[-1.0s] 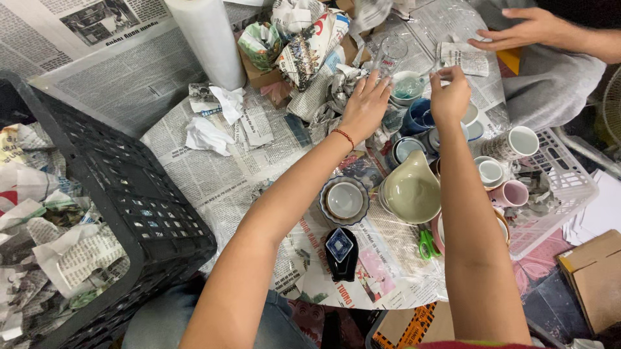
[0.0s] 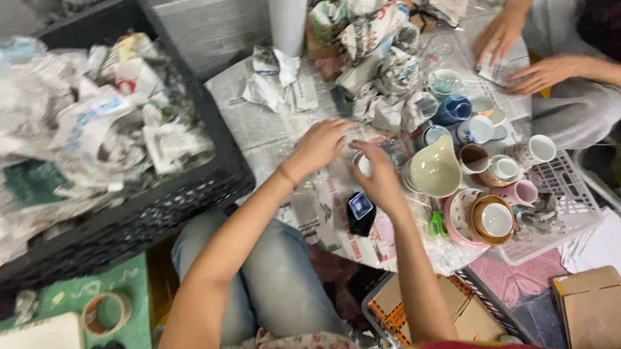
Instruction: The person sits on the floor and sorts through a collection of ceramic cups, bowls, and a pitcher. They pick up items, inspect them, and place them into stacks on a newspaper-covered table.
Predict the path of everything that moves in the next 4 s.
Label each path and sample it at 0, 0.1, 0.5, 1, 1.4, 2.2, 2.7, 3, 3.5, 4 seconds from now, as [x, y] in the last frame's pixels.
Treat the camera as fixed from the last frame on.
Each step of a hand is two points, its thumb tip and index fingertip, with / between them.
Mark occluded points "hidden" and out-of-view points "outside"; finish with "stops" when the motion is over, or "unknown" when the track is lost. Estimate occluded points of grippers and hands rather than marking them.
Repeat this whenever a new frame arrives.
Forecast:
black dish with small blue patterned dish on top: [361, 211] [361, 211] [361, 211] [371, 209] [376, 215] [445, 174] [442, 170] stops
stack of small bowls on scalloped saucer: [365, 165] [365, 165] [365, 165] [365, 165] [376, 166] [379, 169] [379, 164] [384, 157] [390, 149] [396, 147]
small cup wrapped in newspaper and film: hidden [324, 154] [310, 153] stops
left hand: [343, 141]/[354, 124] [318, 157]/[325, 136] [307, 177]/[295, 138] [348, 203]/[344, 181] [365, 172]/[356, 162] [364, 174]/[357, 158] [365, 171]/[364, 156] [371, 162]/[371, 149] [376, 153]/[373, 143] [384, 153]/[377, 138]
right hand: [351, 167]/[355, 143] [327, 174]/[333, 147] [310, 172]/[320, 143] [378, 217]/[388, 216] [385, 228]/[392, 223] [459, 184]/[458, 190] [459, 178]/[461, 182] [450, 197]/[471, 198] [408, 210]/[426, 201] [406, 205]/[427, 196]

